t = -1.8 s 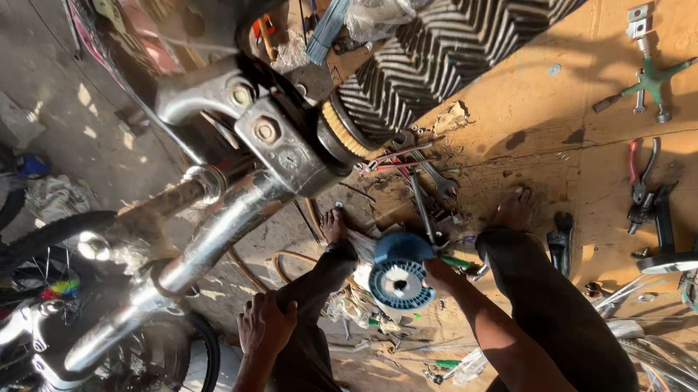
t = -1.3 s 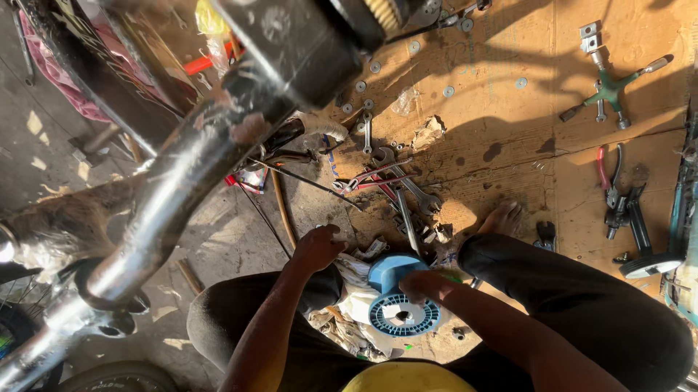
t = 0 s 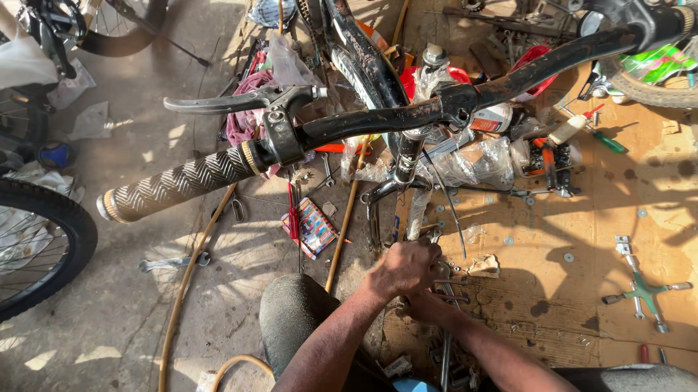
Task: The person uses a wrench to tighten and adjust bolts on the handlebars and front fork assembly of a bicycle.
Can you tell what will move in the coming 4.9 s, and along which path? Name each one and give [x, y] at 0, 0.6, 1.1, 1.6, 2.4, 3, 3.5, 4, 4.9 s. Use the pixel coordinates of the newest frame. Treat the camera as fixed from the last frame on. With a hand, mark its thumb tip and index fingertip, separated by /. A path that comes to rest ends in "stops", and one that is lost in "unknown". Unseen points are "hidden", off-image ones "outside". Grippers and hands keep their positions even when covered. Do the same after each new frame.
short silver bolt: hidden [504, 141] [460, 119] [440, 138] hidden hidden hidden hidden hidden
left hand: [435, 265]/[427, 258] [441, 145]/[448, 128] [441, 146]/[442, 124] [446, 149]/[443, 123] [428, 165]/[439, 160] [431, 250]/[424, 235] [438, 290]/[434, 270] [437, 323]/[440, 309] [440, 309]/[438, 299]
right hand: [407, 306]/[406, 304] [521, 150]/[505, 134] [477, 111]/[472, 95] [450, 118]/[449, 115] [535, 177]/[536, 165] [448, 272]/[447, 268] [442, 269]/[442, 252] [451, 265]/[455, 258] [443, 265]/[450, 256]

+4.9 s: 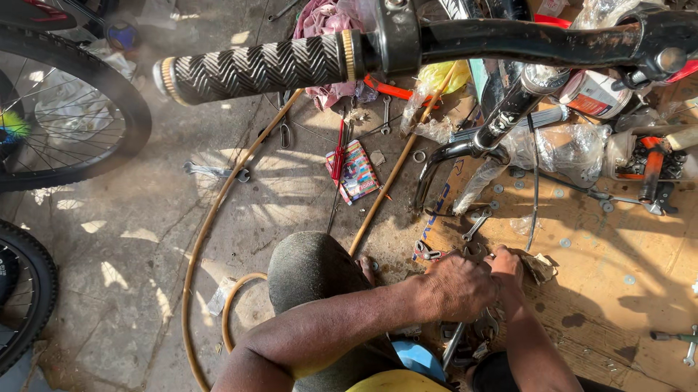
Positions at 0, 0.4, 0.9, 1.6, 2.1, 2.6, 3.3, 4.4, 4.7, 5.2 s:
black bicycle with patterned handlebar grips: [654, 46] [654, 46] [654, 46] [654, 46] [654, 46] [604, 65] [619, 53] stops
small metal nut: hidden hidden [511, 249] [419, 237] [420, 235] hidden hidden hidden hidden hidden
left hand: [477, 301]/[476, 290] [491, 243]/[497, 229] [493, 254]/[504, 251] [415, 236]/[418, 246] [420, 235]/[427, 245] outside [652, 65]/[679, 56] [653, 67]/[662, 61] [646, 64]/[657, 64] [653, 65]/[656, 59]
right hand: [484, 254]/[494, 247] [542, 230]/[547, 230] [513, 250]/[515, 241] [425, 245]/[427, 235] [429, 246]/[428, 238] [599, 123]/[582, 103] [607, 108]/[590, 94] outside/[636, 99] outside/[644, 56] outside/[635, 87]

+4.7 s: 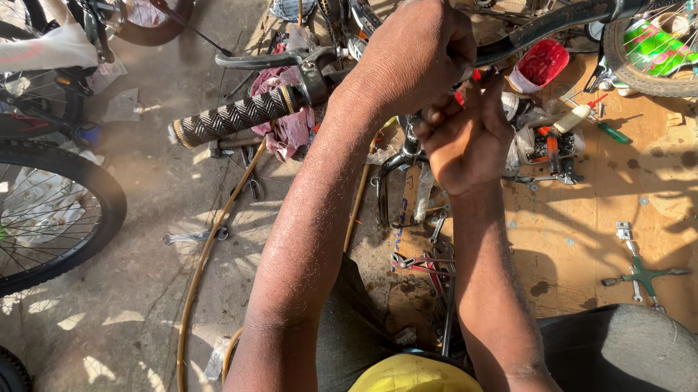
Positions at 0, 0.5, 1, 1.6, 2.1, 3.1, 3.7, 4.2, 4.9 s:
black bicycle with patterned handlebar grips: [449, 63] [451, 62] [453, 67] [454, 64] [438, 63] [423, 127] [430, 71] [432, 65] [433, 66]
silver combination wrench: hidden hidden hidden hidden hidden hidden [509, 182] [442, 166] [396, 149]
left hand: [455, 63]/[460, 62] [458, 63]/[457, 60] [458, 69]/[458, 64] [464, 69]/[461, 61] [458, 67]/[460, 59] [446, 139]/[465, 113] [458, 68]/[448, 47] [453, 77]/[449, 51] [449, 75]/[449, 47]
right hand: [508, 82]/[460, 61] [519, 90]/[464, 78] [475, 81]/[460, 61] [481, 85]/[457, 92] [467, 75]/[447, 104] [455, 179]/[453, 180] [486, 183]/[484, 186] [440, 170]/[428, 170] [390, 125]/[387, 122]

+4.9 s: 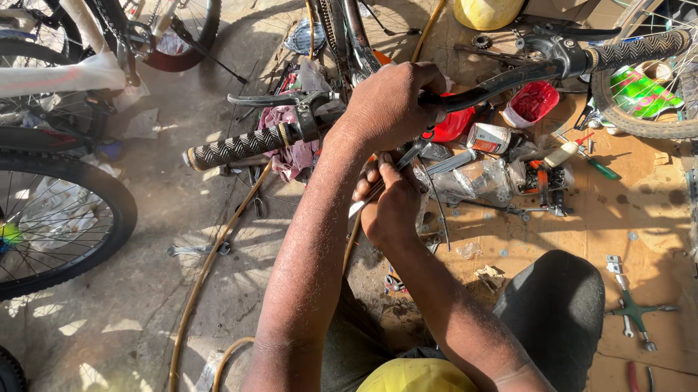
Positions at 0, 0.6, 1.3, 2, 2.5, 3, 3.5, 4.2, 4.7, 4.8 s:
silver combination wrench: [387, 177] [447, 205] [476, 233] [392, 203] [384, 171] [429, 209] [366, 172] [398, 199] [408, 165] [459, 198]
left hand: [436, 114]/[437, 90] [440, 115]/[443, 91] [437, 120]/[440, 93] [436, 115]/[439, 88] [435, 115]/[438, 90] [436, 122]/[438, 93] [291, 86]/[265, 109] [292, 88]/[268, 127] [291, 89]/[268, 127] [296, 93]/[274, 127]
right hand: [383, 155]/[380, 152] [445, 164]/[421, 158] [519, 213]/[466, 210] [404, 175]/[400, 147] [397, 156]/[397, 140] [419, 181]/[409, 167] [388, 154]/[390, 129] [401, 173]/[393, 156] [409, 159]/[396, 148] [445, 155]/[415, 160]

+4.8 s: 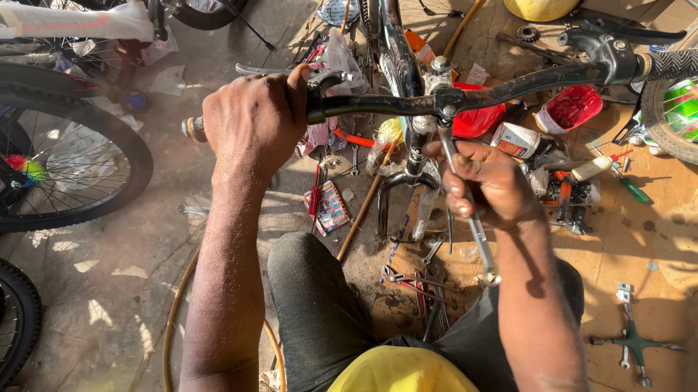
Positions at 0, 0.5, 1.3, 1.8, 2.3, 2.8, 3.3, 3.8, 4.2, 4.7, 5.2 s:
silver combination wrench: [467, 201] [381, 181] [483, 202] [363, 162] [363, 152] [488, 198] [373, 171] [469, 205] [380, 170] [414, 170] [399, 191]
right hand: [459, 153]/[427, 154] [405, 152]/[407, 128] [452, 147]/[434, 162] [405, 131]/[400, 128] [405, 125]/[408, 119] [454, 152]/[442, 158] [403, 129]/[398, 126] [445, 156]/[431, 164] [403, 130]/[392, 134] [408, 144]/[407, 144] [416, 146]/[408, 148]

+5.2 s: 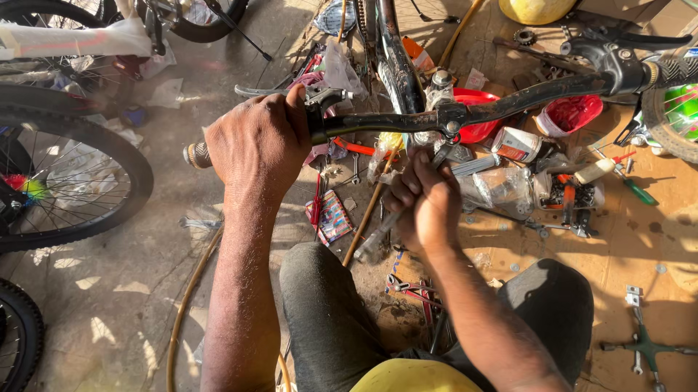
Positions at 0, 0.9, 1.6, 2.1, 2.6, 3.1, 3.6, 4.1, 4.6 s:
black bicycle with patterned handlebar grips: [450, 117] [446, 113] [446, 123] [442, 116] [403, 127] [423, 135] [385, 146] [328, 155] [364, 108]
silver combination wrench: [406, 204] [366, 166] [407, 205] [381, 201] [386, 198] [394, 203] [381, 205] [425, 250] hidden
left hand: [300, 86]/[282, 126] [297, 83]/[279, 120] [296, 95]/[281, 130] [293, 84]/[278, 114] [261, 100]/[259, 131] [267, 106]/[261, 136] [282, 150]/[272, 137] [281, 152]/[271, 132] [172, 193]/[157, 167]
right hand: [422, 159]/[414, 161] [401, 141]/[399, 136] [414, 163]/[409, 175] [410, 157]/[406, 165] [398, 169]/[384, 161] [407, 177]/[389, 172] [384, 181]/[373, 179] [410, 269]/[412, 277] [434, 291]/[453, 291]

